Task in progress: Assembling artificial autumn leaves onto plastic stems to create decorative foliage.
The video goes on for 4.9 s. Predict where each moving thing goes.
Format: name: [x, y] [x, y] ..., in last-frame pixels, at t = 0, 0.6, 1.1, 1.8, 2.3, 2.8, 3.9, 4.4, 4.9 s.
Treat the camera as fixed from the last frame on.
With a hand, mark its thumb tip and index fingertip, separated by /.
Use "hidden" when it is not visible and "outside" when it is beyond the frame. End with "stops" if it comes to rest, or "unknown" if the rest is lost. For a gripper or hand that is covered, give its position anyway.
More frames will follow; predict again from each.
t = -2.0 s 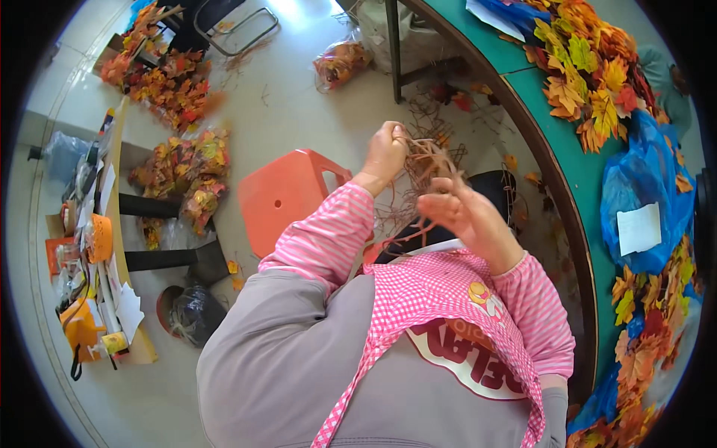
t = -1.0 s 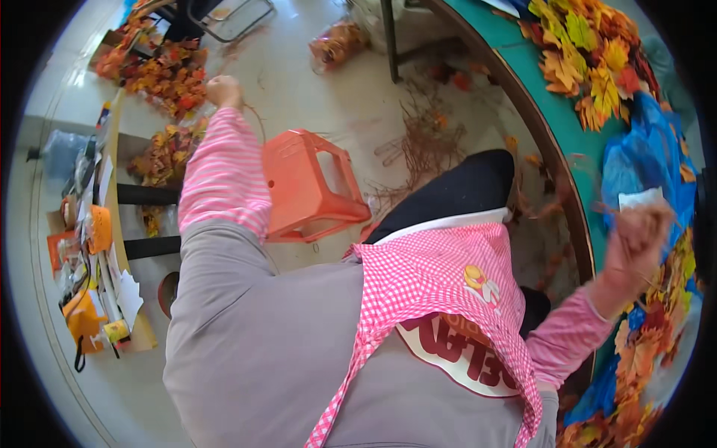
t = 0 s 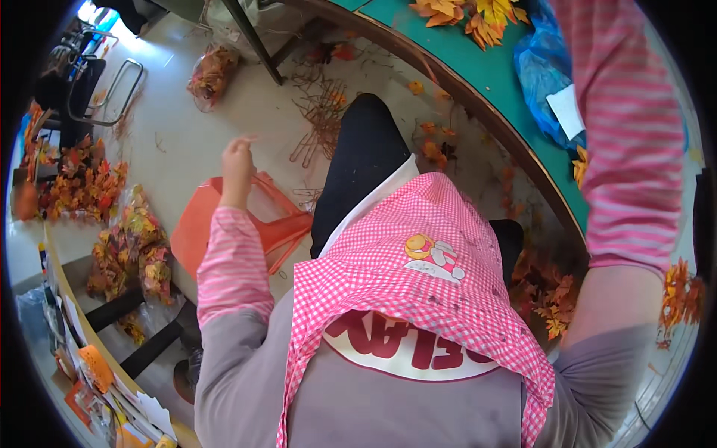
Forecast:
long brown plastic stem: [359, 57] [498, 72] [387, 120] [406, 95] [385, 68] [371, 79] [404, 140] [438, 124] [398, 43]
left hand: [253, 111]/[261, 111] [464, 150]/[483, 69] [319, 42]/[372, 46] outside outside [252, 11]/[270, 9] outside outside outside

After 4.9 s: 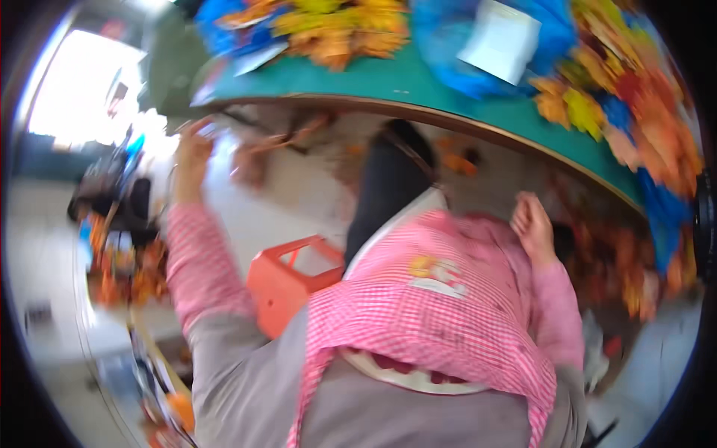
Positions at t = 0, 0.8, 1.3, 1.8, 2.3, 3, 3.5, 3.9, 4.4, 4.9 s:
long brown plastic stem: [291, 137] [312, 172] [327, 182] [331, 185] [379, 182] [327, 155] [319, 140] [367, 160] [540, 249] [529, 225]
left hand: [198, 117]/[209, 109] [247, 142]/[280, 128] [273, 141]/[303, 146] [237, 156]/[248, 158] [256, 153]/[272, 154] [252, 170]/[265, 169] [255, 172]/[269, 164] [253, 162]/[255, 155] [365, 112]/[368, 109] [390, 148]/[394, 140]
right hand: [535, 200]/[525, 202] [367, 168]/[358, 167] [348, 177]/[345, 177] [394, 198]/[391, 196] [494, 178]/[488, 175] [527, 181]/[528, 178] [428, 174]/[430, 159] [543, 172]/[544, 166] [596, 238]/[596, 227] [513, 207]/[514, 202]

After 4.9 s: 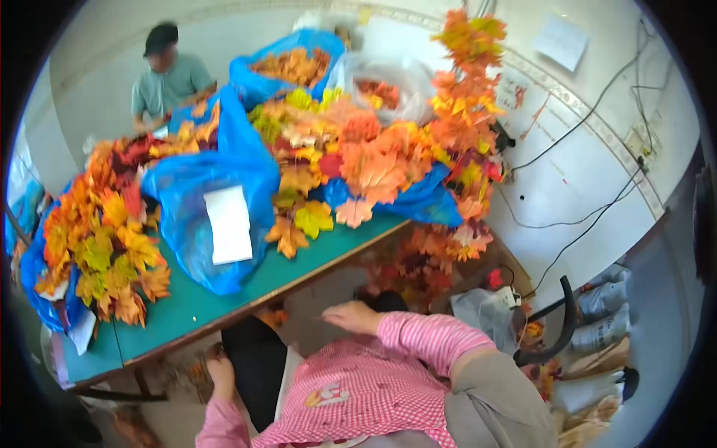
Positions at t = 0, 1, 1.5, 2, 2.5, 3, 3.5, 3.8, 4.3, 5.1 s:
long brown plastic stem: [343, 314] [290, 308] hidden hidden hidden [256, 329] [241, 326] [226, 340] [195, 336] [232, 295]
left hand: [214, 360]/[210, 352] [288, 329]/[284, 316] [311, 339]/[311, 333] [321, 335]/[320, 330] [303, 330]/[305, 328] [262, 334]/[266, 331] [203, 319]/[206, 315] unknown
right hand: [320, 320]/[318, 315] [308, 310]/[310, 307] [301, 318]/[305, 314] [301, 325]/[304, 320] [305, 327]/[308, 325] [290, 339]/[285, 338] [279, 344]/[272, 332] [321, 334]/[322, 328] [379, 258]/[378, 262] [302, 315]/[299, 312]

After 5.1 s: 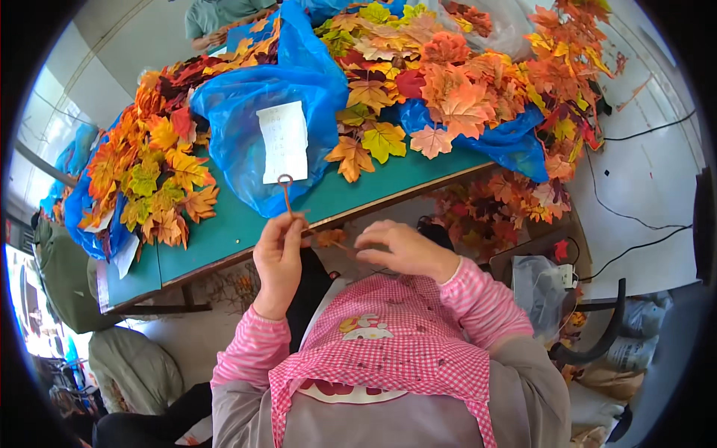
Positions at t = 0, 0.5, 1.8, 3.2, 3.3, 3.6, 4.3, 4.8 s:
long brown plastic stem: [294, 215] [290, 227] [287, 219] [318, 245] [324, 250] [344, 248] [347, 268] [323, 254]
salmon-orange maple leaf: [464, 110] [454, 88] [319, 244] [301, 214] [299, 227] [308, 253] [316, 247] [305, 238]
yellow-green maple leaf: [383, 141] [383, 141] [383, 141] [383, 141] [383, 141] [370, 141] [360, 211] [349, 264]
left hand: [295, 223]/[299, 215] [300, 240]/[303, 234] [289, 223]/[292, 220] [297, 246]/[294, 238] [313, 258]/[313, 248] [316, 266]/[317, 272] [316, 253]/[321, 257] [317, 256]/[321, 257]
right hand: [365, 248]/[363, 243] [447, 111]/[447, 106] [312, 221]/[310, 218] [330, 230]/[329, 245] [332, 241]/[333, 257] [370, 141]/[373, 140] [362, 185]/[362, 182] [336, 244]/[329, 240]

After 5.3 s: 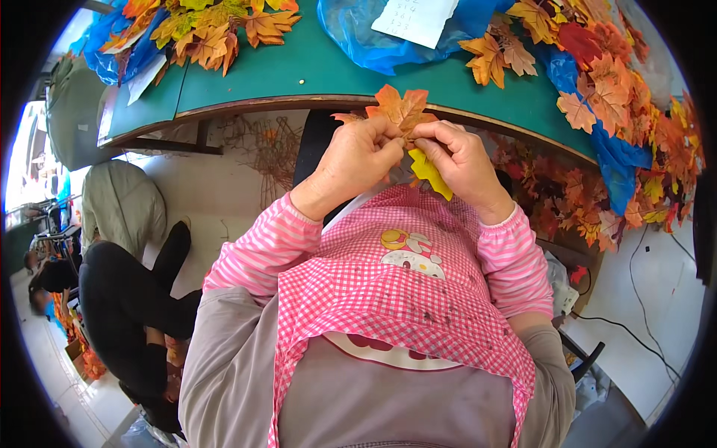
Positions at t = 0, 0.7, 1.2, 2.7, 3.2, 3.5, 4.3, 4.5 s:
long brown plastic stem: [406, 141] [406, 141] [405, 143] [422, 142] [420, 147] [419, 145] [417, 121] [414, 125]
salmon-orange maple leaf: [401, 110] [400, 110] [392, 109] [371, 108] [369, 108] [367, 109] [370, 99] [371, 103]
yellow-green maple leaf: [430, 172] [432, 174] [422, 176] [394, 171] [384, 170] [382, 170] [399, 172] [403, 174]
golden-orange maple leaf: [485, 59] [485, 59] [485, 59] [484, 60] [535, 74] [550, 70] [444, 146] [436, 158]
left hand: [399, 145]/[398, 146] [400, 146]/[398, 147] [401, 145]/[400, 146] [387, 141]/[396, 130] [383, 141]/[389, 131] [384, 139]/[392, 131] [395, 131]/[398, 121] [399, 137]/[401, 128]
right hand: [423, 143]/[417, 132] [422, 142]/[418, 134] [418, 143]/[416, 133] [506, 42]/[503, 44] [538, 46]/[532, 45] [555, 44]/[549, 41] [440, 121]/[438, 113] [434, 130]/[429, 124]

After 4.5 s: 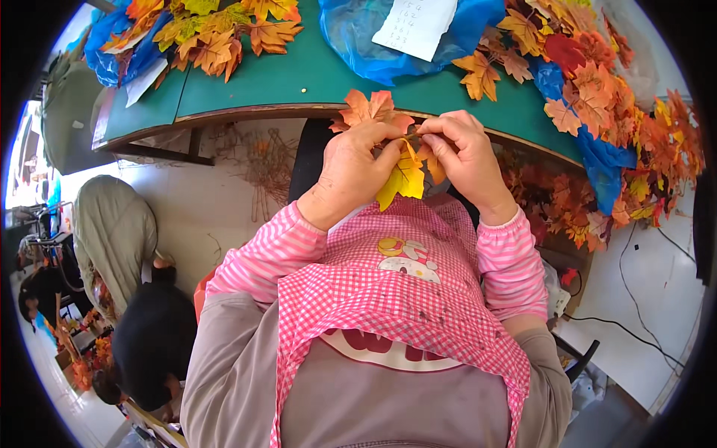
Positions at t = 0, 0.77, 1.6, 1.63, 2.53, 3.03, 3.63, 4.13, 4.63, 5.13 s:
long brown plastic stem: [411, 133] [406, 141] [396, 123] [397, 123] [391, 148] [401, 143] [403, 154] [399, 158] [402, 141] [397, 147]
salmon-orange maple leaf: [370, 112] [376, 114] [340, 126] [333, 128] hidden hidden hidden hidden hidden hidden
yellow-green maple leaf: [402, 179] [396, 194] [356, 148] [348, 151] [335, 221] [340, 223] [341, 223] [339, 229] [347, 225] [348, 228]
golden-orange maple leaf: [432, 164] [423, 170] [391, 126] [385, 129] [380, 180] [377, 204] stops
salmon-orange maple leaf: [595, 97] [595, 97] [595, 97] [595, 97] [595, 97] [595, 97] [594, 90] [606, 98] [421, 180] [411, 182]
left hand: [397, 145]/[398, 136] [395, 150]/[401, 138] [321, 127]/[322, 109] [309, 125]/[309, 108] [383, 153]/[382, 148] [364, 159]/[366, 166] [379, 169]/[377, 173] [379, 172]/[379, 176] [386, 156]/[388, 158] [387, 157]/[388, 156]
right hand: [430, 137]/[425, 132] [420, 146]/[415, 139] [415, 131]/[418, 134] [413, 130]/[417, 133] [396, 155]/[389, 145] [565, 107]/[565, 107] [579, 111]/[577, 104] [625, 89]/[623, 89] [421, 153]/[416, 147] [411, 155]/[407, 150]

